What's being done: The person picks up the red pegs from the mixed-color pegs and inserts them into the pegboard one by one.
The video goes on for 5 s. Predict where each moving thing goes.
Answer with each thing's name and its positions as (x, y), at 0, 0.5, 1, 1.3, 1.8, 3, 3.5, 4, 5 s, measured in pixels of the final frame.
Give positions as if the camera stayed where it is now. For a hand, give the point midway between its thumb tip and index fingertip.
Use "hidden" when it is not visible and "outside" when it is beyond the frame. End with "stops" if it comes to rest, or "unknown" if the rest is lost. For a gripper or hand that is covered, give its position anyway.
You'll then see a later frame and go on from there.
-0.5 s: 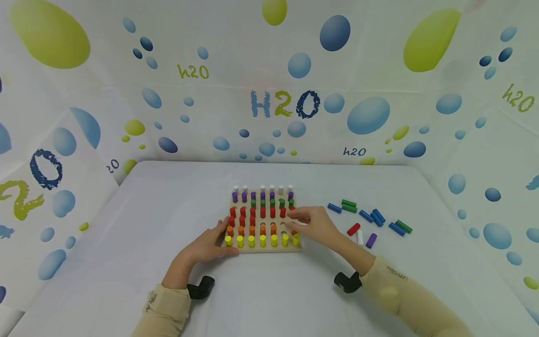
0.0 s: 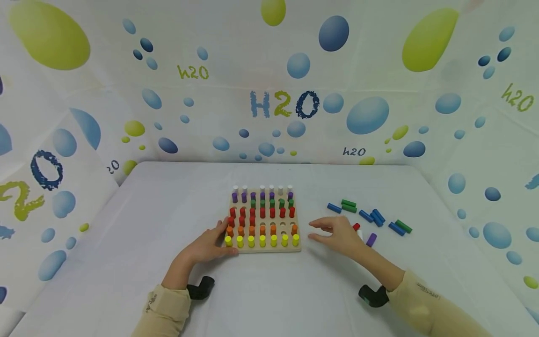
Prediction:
red peg: (339, 245) (339, 245) (339, 245) (338, 246) (338, 244) (325, 226) (310, 216) (295, 212) (270, 212)
right hand: (302, 231) (318, 240) (328, 248) (328, 248) (328, 248) (313, 230) (300, 219) (286, 213) (262, 214)

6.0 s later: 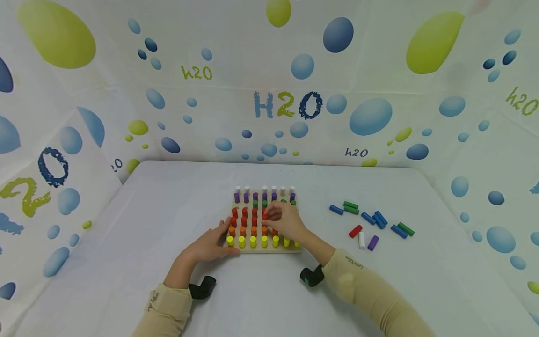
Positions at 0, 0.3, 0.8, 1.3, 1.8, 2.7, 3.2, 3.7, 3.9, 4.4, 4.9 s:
red peg: (355, 231) (355, 231) (355, 231) (355, 231) (355, 231) (354, 231) (353, 232) (350, 231) (345, 226) (324, 220) (309, 221)
right hand: (257, 219) (257, 220) (258, 220) (269, 215) (295, 213) (335, 223) (341, 234) (339, 233) (334, 229) (315, 221) (301, 216)

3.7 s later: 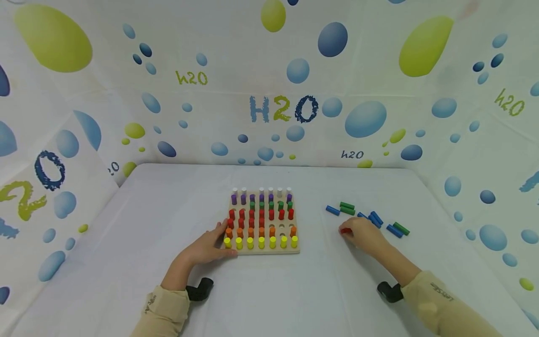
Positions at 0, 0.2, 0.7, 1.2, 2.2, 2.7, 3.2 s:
red peg: (346, 231) (341, 226) (320, 221) (305, 222) (274, 217) stops
right hand: (335, 234) (331, 230) (311, 222) (297, 218) (267, 217) stops

